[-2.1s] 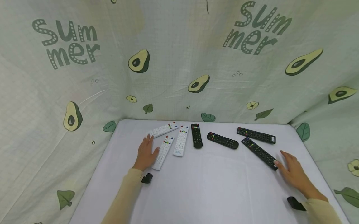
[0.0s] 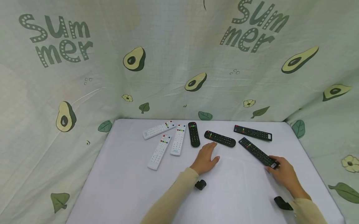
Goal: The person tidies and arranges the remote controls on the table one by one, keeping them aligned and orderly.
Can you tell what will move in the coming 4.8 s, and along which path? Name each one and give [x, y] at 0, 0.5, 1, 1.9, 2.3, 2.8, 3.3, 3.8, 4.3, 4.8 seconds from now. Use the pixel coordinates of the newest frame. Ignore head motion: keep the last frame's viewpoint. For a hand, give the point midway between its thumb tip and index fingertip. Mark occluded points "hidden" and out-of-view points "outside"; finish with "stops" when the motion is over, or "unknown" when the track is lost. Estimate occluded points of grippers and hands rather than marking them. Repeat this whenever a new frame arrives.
long black rectangular remote with white sticker: [258, 153] [258, 158] [255, 163] [247, 165] [239, 165] [227, 168] [213, 173] [200, 180] [190, 184] [184, 187]
left hand: [220, 151] [228, 154] [234, 157] [234, 158] [226, 156] [215, 159] [202, 164] [190, 170] [183, 172] [181, 172]
right hand: [273, 164] [274, 169] [271, 173] [263, 176] [255, 176] [241, 181] [224, 186] [209, 194] [198, 200] [191, 202]

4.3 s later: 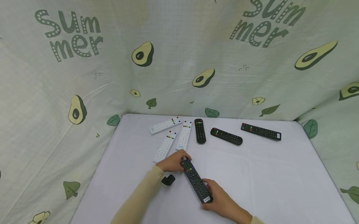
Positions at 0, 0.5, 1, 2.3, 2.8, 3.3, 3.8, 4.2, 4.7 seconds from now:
long black rectangular remote with white sticker: [196, 180] [191, 182] [189, 184] [183, 183] [187, 192] stops
left hand: [188, 168] [186, 168] [184, 168] [183, 169] [188, 159] [200, 149] [209, 139] [212, 135] [214, 133]
right hand: [203, 196] [196, 198] [190, 199] [185, 199] [199, 192] [225, 175] [243, 160] [248, 152] [249, 147]

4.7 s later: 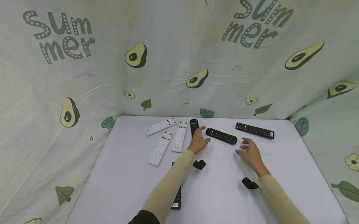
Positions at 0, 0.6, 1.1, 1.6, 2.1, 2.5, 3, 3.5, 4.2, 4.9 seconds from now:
black remote with rounded ends: [221, 136] [221, 136] [222, 136] [223, 137] [225, 142] [224, 146] [220, 153] [213, 160] [204, 169] [197, 177]
left hand: [209, 133] [212, 134] [214, 134] [216, 135] [216, 137] [214, 141] [208, 146] [202, 152] [195, 159] [194, 164]
right hand: [243, 146] [242, 144] [239, 143] [237, 143] [241, 148] [240, 153] [235, 162] [228, 172] [215, 184] [205, 192]

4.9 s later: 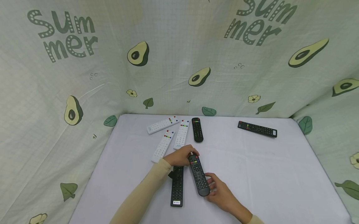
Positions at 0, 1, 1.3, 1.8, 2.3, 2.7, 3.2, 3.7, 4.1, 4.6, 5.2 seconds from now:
left hand: [196, 162] [194, 164] [194, 165] [193, 165] [193, 166] [194, 166] [205, 160] [217, 154] [224, 150] [231, 144] [232, 140]
right hand: [207, 190] [199, 191] [198, 191] [198, 191] [198, 191] [201, 191] [225, 175] [251, 159] [264, 152] [277, 142] [283, 135]

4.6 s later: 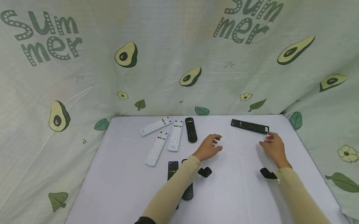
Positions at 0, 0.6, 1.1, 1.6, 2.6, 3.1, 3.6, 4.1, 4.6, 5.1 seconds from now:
long black rectangular remote with white sticker: [250, 126] [250, 126] [250, 126] [250, 128] [247, 136] [239, 141] [232, 147] [225, 156] [218, 165] [211, 175]
left hand: [224, 143] [225, 139] [226, 136] [228, 134] [234, 136] [227, 137] [218, 142] [212, 146] [208, 151] [205, 158]
right hand: [269, 139] [274, 132] [269, 131] [269, 133] [266, 141] [259, 148] [251, 155] [244, 169] [233, 181] [222, 192]

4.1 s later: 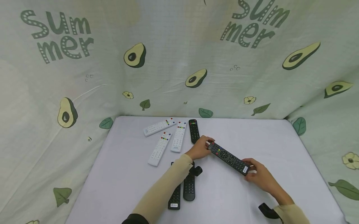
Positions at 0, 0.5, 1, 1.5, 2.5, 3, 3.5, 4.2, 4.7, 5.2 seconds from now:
long black rectangular remote with white sticker: [228, 158] [221, 167] [213, 177] [209, 181] [207, 183] stops
left hand: [215, 148] [210, 153] [208, 160] [206, 164] [206, 167] [206, 167] [204, 160] [194, 139] [190, 132] [191, 128]
right hand: [246, 172] [235, 183] [224, 194] [217, 200] [214, 202] [214, 201] [216, 193] [212, 155] [202, 143] [198, 137]

